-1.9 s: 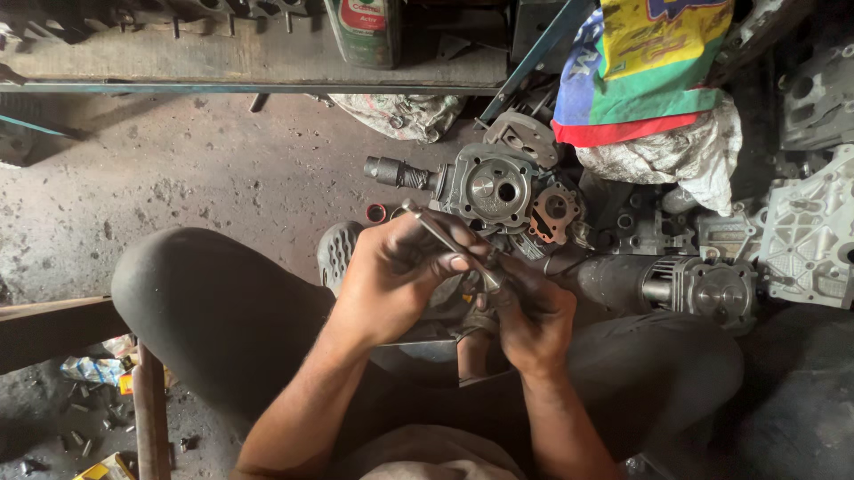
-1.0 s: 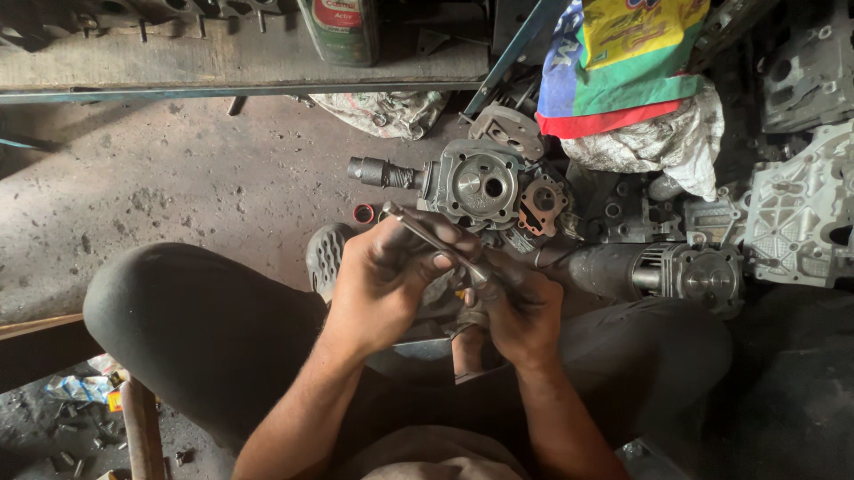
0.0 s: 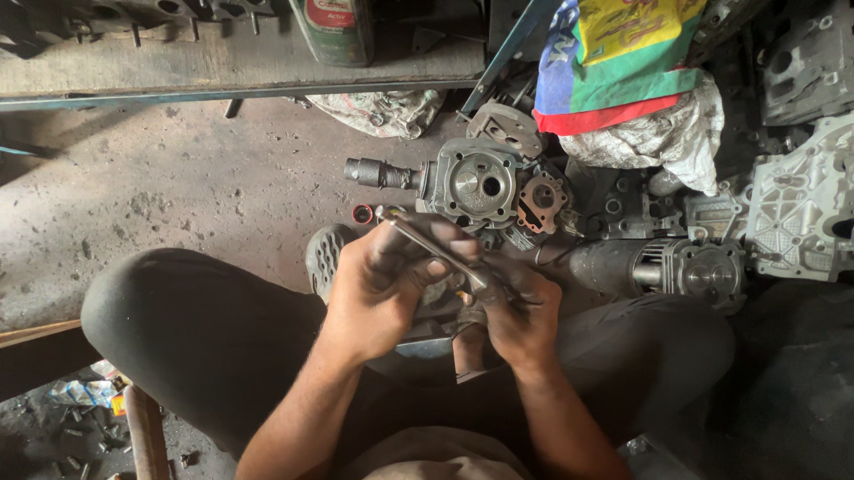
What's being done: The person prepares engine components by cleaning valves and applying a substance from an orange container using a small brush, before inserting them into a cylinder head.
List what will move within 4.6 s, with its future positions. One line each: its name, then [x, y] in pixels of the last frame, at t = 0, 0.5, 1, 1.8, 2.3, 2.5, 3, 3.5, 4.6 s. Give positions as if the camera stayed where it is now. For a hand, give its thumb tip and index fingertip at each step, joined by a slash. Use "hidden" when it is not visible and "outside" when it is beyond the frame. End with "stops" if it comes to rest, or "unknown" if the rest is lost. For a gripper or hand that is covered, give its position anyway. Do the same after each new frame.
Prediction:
steel engine valve: [435, 248] [428, 246] [432, 243] [392, 226] [327, 235] [292, 241] [290, 262] [403, 271] [431, 253]
dark greasy rag: hidden hidden hidden [450, 285] [476, 259] [462, 267] [443, 272] stops
left hand: [441, 264]/[448, 236] [455, 263]/[444, 247] [447, 259]/[441, 233] [424, 232]/[410, 210] [377, 234]/[350, 211] [358, 233]/[331, 209] [374, 242]/[351, 227] [443, 260]/[418, 248] [433, 259]/[436, 236]
right hand: [479, 281]/[479, 256] [477, 283]/[482, 260] [474, 281]/[475, 265] [474, 291]/[476, 279] [455, 263]/[463, 254] [456, 265]/[453, 263] [403, 274]/[405, 269] [463, 286]/[461, 256] [467, 275]/[466, 251]

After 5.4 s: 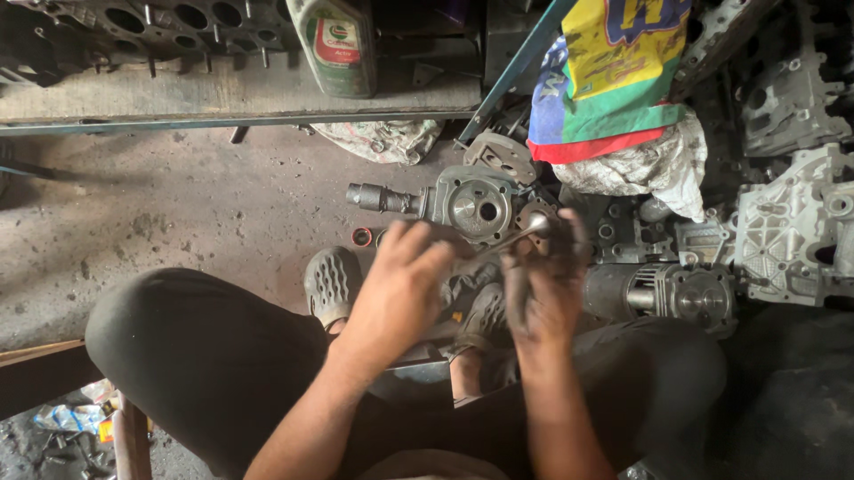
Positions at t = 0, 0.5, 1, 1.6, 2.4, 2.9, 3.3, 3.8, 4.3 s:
steel engine valve: [504, 243] [509, 206] [510, 202] [501, 200] [498, 204] [491, 208] stops
dark greasy rag: [467, 281] [467, 281] [467, 281] [467, 281] [467, 281] [467, 281] [461, 288] [447, 282] [447, 278]
left hand: [429, 279]/[458, 254] [392, 255]/[415, 228] [390, 255]/[409, 231] [388, 252]/[409, 230] [385, 251]/[394, 202] [385, 246]/[386, 198] [392, 251]/[386, 208] [373, 243]/[356, 212] [370, 242]/[353, 206]
right hand: [525, 248]/[568, 216] [518, 210]/[553, 190] [513, 203]/[540, 180] [492, 204]/[532, 173] [489, 213]/[518, 172] [538, 228]/[556, 217] [436, 290]/[463, 268] [444, 279]/[453, 274] [422, 302]/[423, 294]

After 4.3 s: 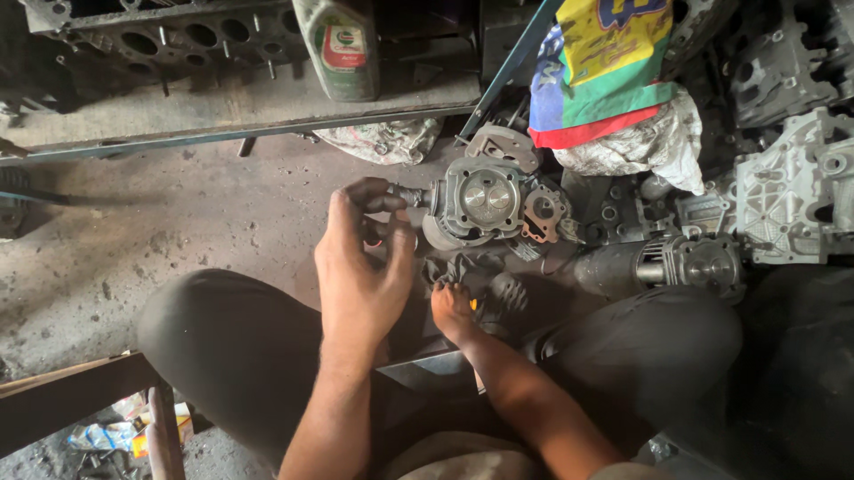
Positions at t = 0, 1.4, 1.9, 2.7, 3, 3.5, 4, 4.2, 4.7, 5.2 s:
steel engine valve: [498, 196] [498, 196] [498, 196] [498, 196] [498, 196] hidden hidden hidden [506, 190] [522, 187]
lapping stick with orange suction cup: [456, 311] hidden [532, 169] [596, 160] [612, 158] [608, 151] [603, 172] [618, 168] [636, 182] [690, 188]
left hand: [400, 224]/[382, 191] [398, 221]/[374, 192] [411, 218]/[392, 189] [472, 202]/[459, 177] [489, 201]/[477, 177] [544, 132]/[543, 99] [533, 62]/[532, 25] [553, 66]/[550, 37] [569, 192]/[543, 166] [483, 199]/[455, 178]
right hand: [439, 296]/[439, 289] [383, 284]/[374, 259] [532, 149]/[527, 172] [550, 141]/[557, 173] [550, 137]/[549, 174] [555, 93]/[522, 86] [550, 171]/[524, 159] [567, 153]/[539, 137] [613, 74]/[596, 57] [567, 163]/[572, 170]

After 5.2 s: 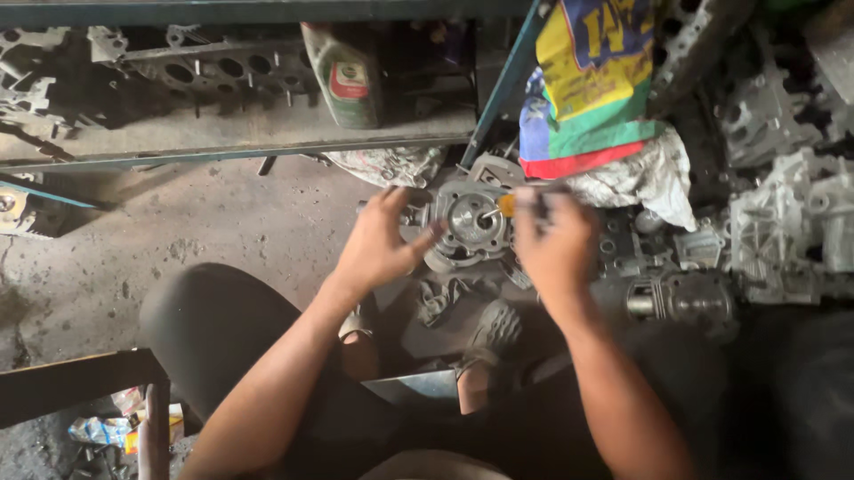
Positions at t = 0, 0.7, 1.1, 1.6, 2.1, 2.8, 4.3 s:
steel engine valve: [494, 212] [400, 271] [217, 252] [180, 300] [179, 306] [313, 143] [357, 156]
lapping stick with orange suction cup: [536, 203] [499, 250] [360, 334] [382, 286] hidden hidden hidden
left hand: [441, 216]/[420, 195] [375, 260]/[384, 251] [169, 224]/[192, 220] [167, 281]/[177, 267] [184, 282]/[183, 269] [308, 129]/[302, 133] [346, 147]/[340, 149]
right hand: [520, 190]/[528, 197] [468, 248]/[451, 249] [399, 320]/[399, 326] [404, 285]/[405, 287] [388, 278]/[385, 274] [389, 276]/[378, 249] [402, 275]/[394, 266]

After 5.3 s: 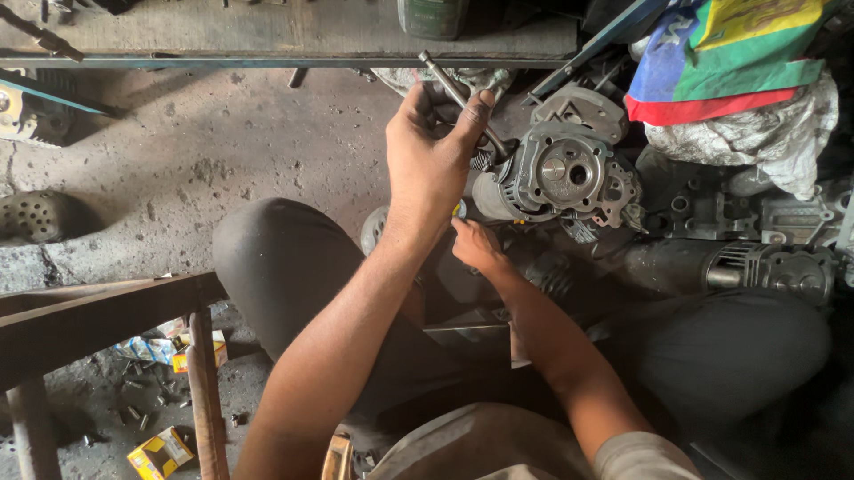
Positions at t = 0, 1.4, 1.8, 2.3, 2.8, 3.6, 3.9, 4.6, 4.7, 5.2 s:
steel engine valve: [463, 104] [497, 128] [558, 175] [549, 207] [537, 220] [542, 235] [548, 246] stops
left hand: [484, 97]/[473, 100] [523, 141]/[509, 108] [572, 200]/[567, 162] [557, 228]/[572, 209] [561, 236]/[572, 221] [575, 248]/[586, 243] [584, 252]/[594, 254] [560, 252]/[578, 250] [556, 255]/[581, 249] [570, 253]/[584, 246]
right hand: [461, 236]/[453, 223] [572, 265]/[556, 198] [549, 282]/[624, 196] [523, 300]/[609, 223] [534, 288]/[550, 229] [541, 277]/[537, 240] [566, 285]/[603, 233] [560, 282]/[544, 267] [554, 285]/[560, 252] [554, 270]/[554, 241]

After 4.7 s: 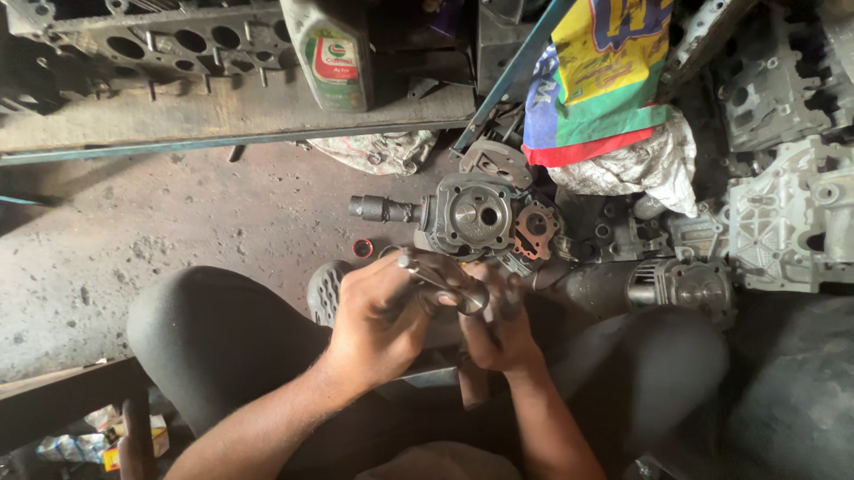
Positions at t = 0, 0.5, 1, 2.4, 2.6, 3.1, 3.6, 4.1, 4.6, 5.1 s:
steel engine valve: [440, 283] [435, 280] [448, 277] [442, 266] [447, 277] [442, 266] [443, 258] [443, 263] [441, 270] [428, 256]
left hand: [434, 290]/[447, 282] [445, 287]/[450, 279] [447, 282]/[460, 274] [467, 287]/[464, 272] [469, 289]/[467, 274] [465, 286]/[462, 272] [464, 275]/[456, 262] [467, 282]/[462, 268] [467, 283]/[459, 268] [460, 277]/[452, 263]
right hand: [470, 312]/[467, 282] [463, 300]/[456, 273] [457, 312]/[448, 283] [471, 322]/[491, 256] [466, 315]/[448, 279] [453, 312]/[464, 267] [458, 310]/[457, 262] [457, 316]/[462, 262] [462, 319]/[449, 309] [462, 309]/[453, 278]

